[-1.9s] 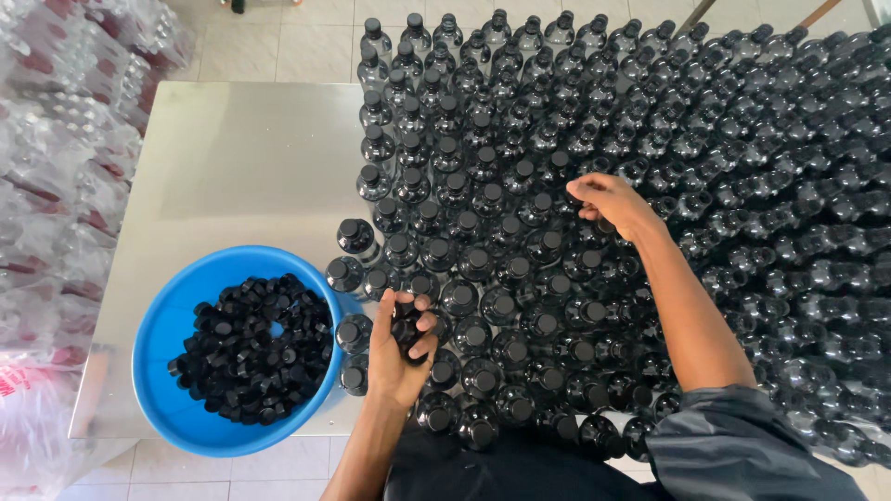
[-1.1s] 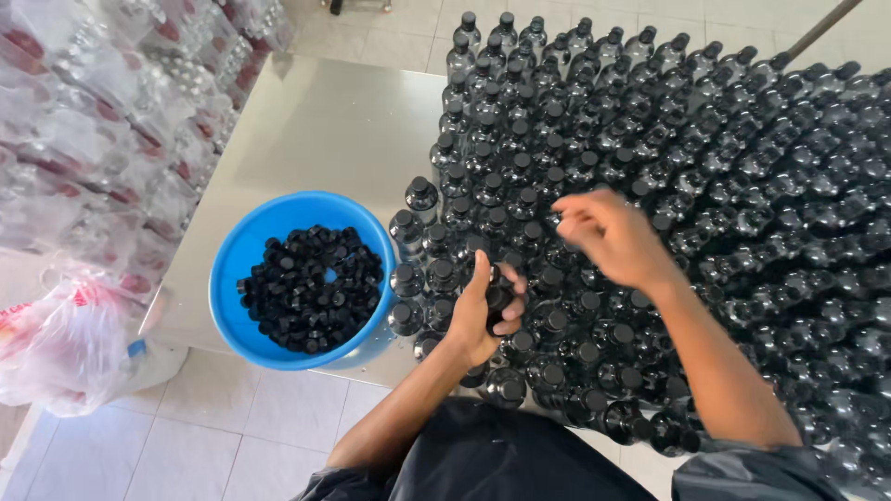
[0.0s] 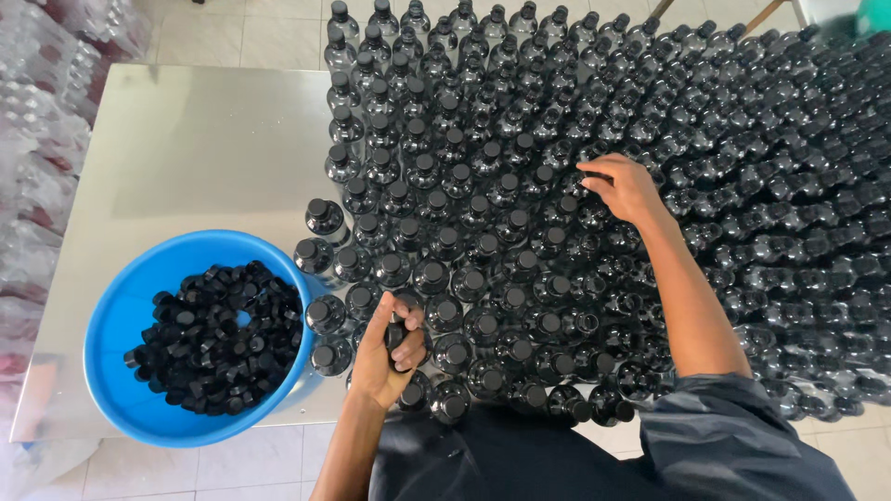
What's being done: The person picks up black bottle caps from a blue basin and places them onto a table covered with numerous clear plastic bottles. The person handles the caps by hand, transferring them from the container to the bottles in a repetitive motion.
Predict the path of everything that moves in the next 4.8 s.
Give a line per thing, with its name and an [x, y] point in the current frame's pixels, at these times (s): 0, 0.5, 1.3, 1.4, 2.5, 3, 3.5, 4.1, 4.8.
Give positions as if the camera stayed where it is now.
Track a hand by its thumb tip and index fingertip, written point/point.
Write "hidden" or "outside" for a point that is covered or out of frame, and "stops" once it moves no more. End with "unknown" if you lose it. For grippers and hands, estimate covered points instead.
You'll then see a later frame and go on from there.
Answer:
handful of black bottle caps: [397, 338] [397, 333] [427, 317] [438, 319] [454, 389] [445, 367] [480, 344] [490, 381] [337, 351]
black bottle cap: [592, 171] [588, 168] [588, 168] [587, 165] [611, 194] [607, 198] hidden hidden hidden
black bottle cap: hidden hidden hidden hidden hidden hidden hidden [504, 350] [603, 241]
left hand: [388, 298]/[403, 317] [388, 294]/[402, 312] [418, 275]/[436, 288] [427, 279]/[448, 288] [448, 348]/[466, 327] [437, 326]/[456, 307] [458, 301]/[494, 311] [486, 334]/[507, 342] [322, 304]/[346, 306]
right hand: [587, 180]/[578, 168] [579, 163]/[583, 171] [580, 161]/[580, 173] [580, 156]/[581, 166] [612, 191]/[600, 189] [597, 192]/[595, 195] [579, 206]/[581, 191] [487, 374]/[501, 357] [593, 248]/[596, 226]

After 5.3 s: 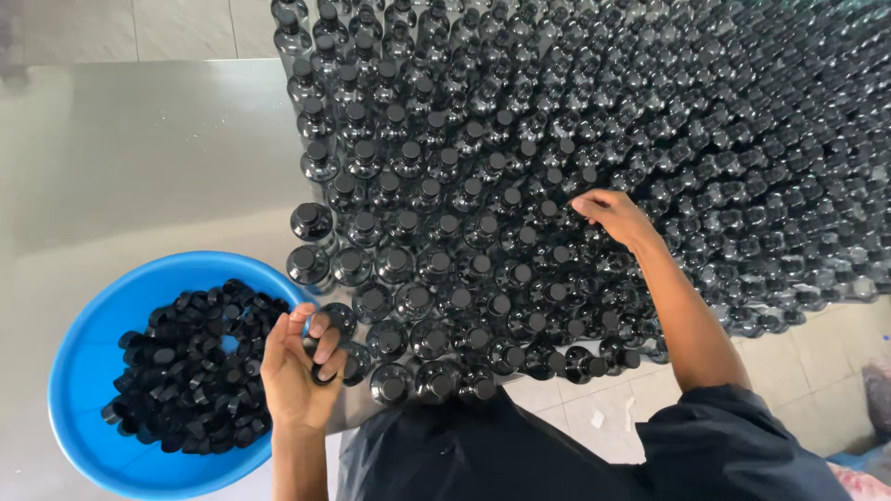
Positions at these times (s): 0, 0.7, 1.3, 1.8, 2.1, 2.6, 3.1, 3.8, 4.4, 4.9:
handful of black bottle caps: [315, 356] [450, 328] hidden hidden hidden hidden hidden hidden hidden hidden
black bottle cap: hidden hidden [622, 215] [612, 213] [604, 218] hidden hidden hidden hidden hidden
black bottle cap: hidden hidden [474, 341] [454, 348] [456, 354] [556, 318] [611, 239] [589, 236] [596, 252] [596, 243]
left hand: [288, 318]/[308, 314] [417, 298]/[439, 296] [454, 327]/[466, 315] [434, 345]/[435, 336] [436, 356]/[438, 343] [552, 314]/[554, 289] [539, 326]/[523, 285] [166, 402]/[160, 433] [243, 303]/[188, 288] [185, 293]/[153, 284]
right hand: [575, 204]/[572, 207] [474, 361]/[461, 325] [614, 222]/[615, 201] [612, 224]/[596, 202] [598, 224]/[590, 225] [602, 228]/[596, 210] [610, 249]/[603, 230] [583, 240]/[582, 219] [597, 256]/[594, 254] [594, 263]/[599, 227]

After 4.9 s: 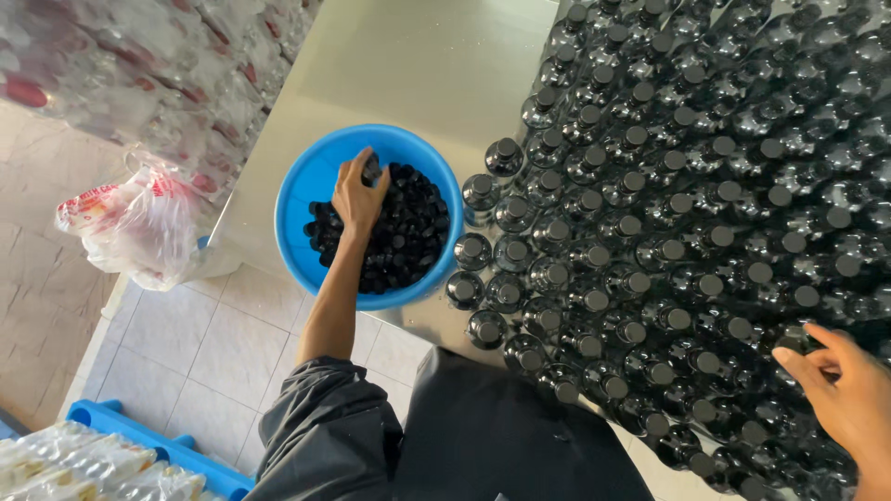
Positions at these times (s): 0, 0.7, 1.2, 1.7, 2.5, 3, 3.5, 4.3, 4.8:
handful of black bottle caps: [370, 170] [501, 214] [344, 185] [329, 201] [482, 308] [696, 372] [779, 424] [651, 376] [572, 349]
black bottle cap: hidden hidden [453, 169] [861, 366] [870, 399] [856, 403] hidden hidden hidden
black bottle cap: hidden hidden hidden hidden hidden hidden hidden [851, 435] [821, 425]
left hand: [384, 167]/[369, 148] [480, 177]/[500, 182] [361, 179]/[334, 157] [325, 190]/[317, 186] [470, 300]/[457, 291] [706, 368]/[694, 351] [796, 440]/[794, 415] [676, 376]/[676, 358] [584, 345]/[582, 328]
right hand: [775, 356]/[811, 323] [511, 203]/[519, 184] [439, 175]/[441, 157] [866, 378]/[873, 353] [872, 413]/[855, 382] [861, 399]/[837, 391] [835, 450]/[855, 405] [821, 413]/[798, 394] [796, 407]/[789, 396]

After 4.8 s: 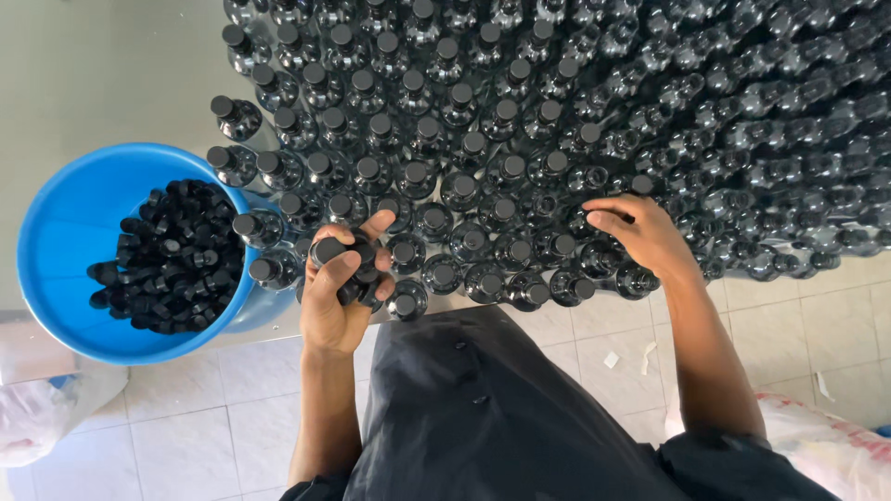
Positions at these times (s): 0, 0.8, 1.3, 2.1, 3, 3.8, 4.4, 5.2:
handful of black bottle caps: [349, 267] [469, 276] [481, 274] [403, 254] [483, 255] [476, 289] [456, 286] [522, 313]
black bottle cap: hidden hidden [510, 258] [555, 210] hidden hidden hidden hidden
black bottle cap: hidden hidden hidden hidden hidden [635, 266] [620, 256] hidden
left hand: [357, 258]/[350, 244] [492, 255]/[491, 248] [493, 248]/[494, 243] [403, 231]/[403, 222] [495, 235]/[493, 224] [489, 271]/[492, 262] [467, 266]/[471, 255] [539, 284]/[560, 282]
right hand: [585, 213]/[583, 207] [489, 300]/[493, 263] [512, 266]/[509, 248] [553, 220]/[547, 197] [523, 249]/[520, 206] [631, 273]/[627, 247] [608, 254]/[612, 243] [592, 291]/[602, 255]

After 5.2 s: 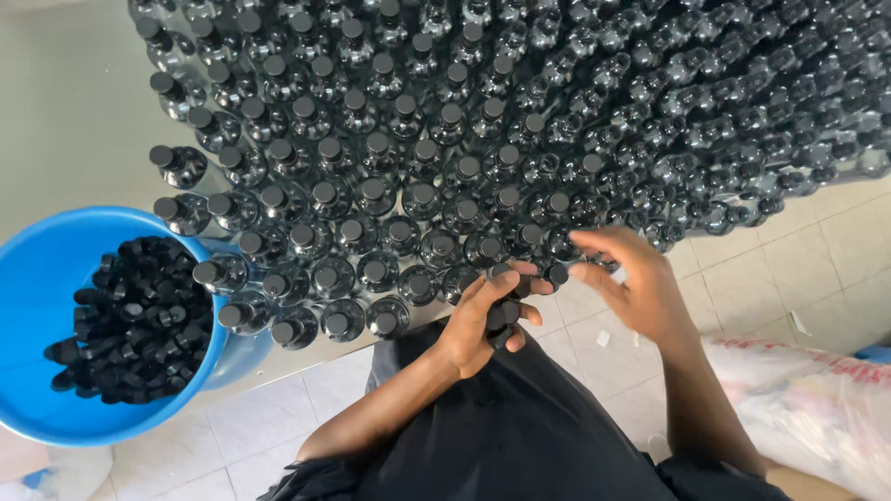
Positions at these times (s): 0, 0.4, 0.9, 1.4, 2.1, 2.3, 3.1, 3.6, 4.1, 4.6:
handful of black bottle caps: [503, 306] [531, 342] [548, 345] [568, 350] [576, 340] [580, 339] [554, 371] [534, 365] [552, 351] [635, 315]
black bottle cap: hidden [557, 326] [624, 247] [621, 249] [602, 248] [603, 244] hidden hidden hidden hidden
black bottle cap: hidden hidden hidden hidden hidden hidden [675, 211] [665, 213] [639, 217] [618, 204]
left hand: [513, 274]/[533, 269] [559, 332]/[564, 308] [565, 323]/[572, 298] [575, 323]/[573, 296] [581, 312]/[582, 294] [574, 299]/[588, 302] [574, 334]/[574, 347] [547, 325]/[551, 340] [557, 310]/[564, 325] [626, 272]/[648, 289]
right hand: [565, 271]/[567, 236] [541, 346]/[558, 308] [623, 266]/[625, 240] [629, 247]/[633, 221] [601, 244]/[588, 242] [604, 240]/[591, 239] [681, 229]/[693, 207] [672, 233]/[679, 209] [664, 213]/[652, 209] [688, 235]/[688, 209]

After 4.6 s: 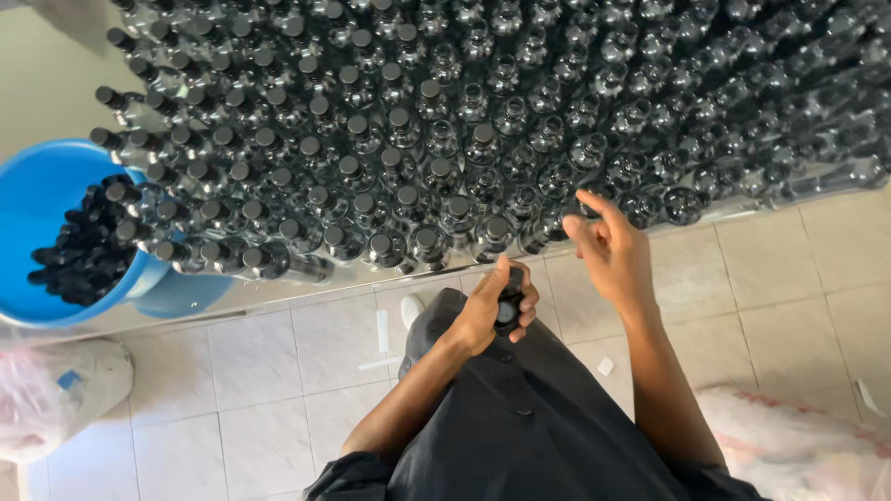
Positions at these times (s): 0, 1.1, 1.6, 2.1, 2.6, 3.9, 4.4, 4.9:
handful of black bottle caps: [508, 303] [426, 318] [397, 307] [405, 305] [430, 310] [417, 309] [420, 308] [388, 300]
black bottle cap: [572, 213] [572, 213] [558, 201] [545, 198] [515, 193] hidden hidden hidden
black bottle cap: hidden hidden hidden hidden hidden [495, 174] [500, 174] [467, 174]
left hand: [501, 255]/[529, 280] [435, 279]/[458, 278] [413, 271]/[438, 277] [424, 267]/[448, 275] [442, 281]/[470, 258] [434, 276]/[454, 272] [439, 267]/[459, 276] [368, 242]/[406, 265]
right hand: [568, 224]/[577, 199] [536, 194]/[546, 159] [541, 186]/[538, 189] [535, 183]/[532, 186] [426, 300]/[421, 266] [487, 181]/[498, 170] [488, 185]/[502, 175] [380, 305]/[366, 282]

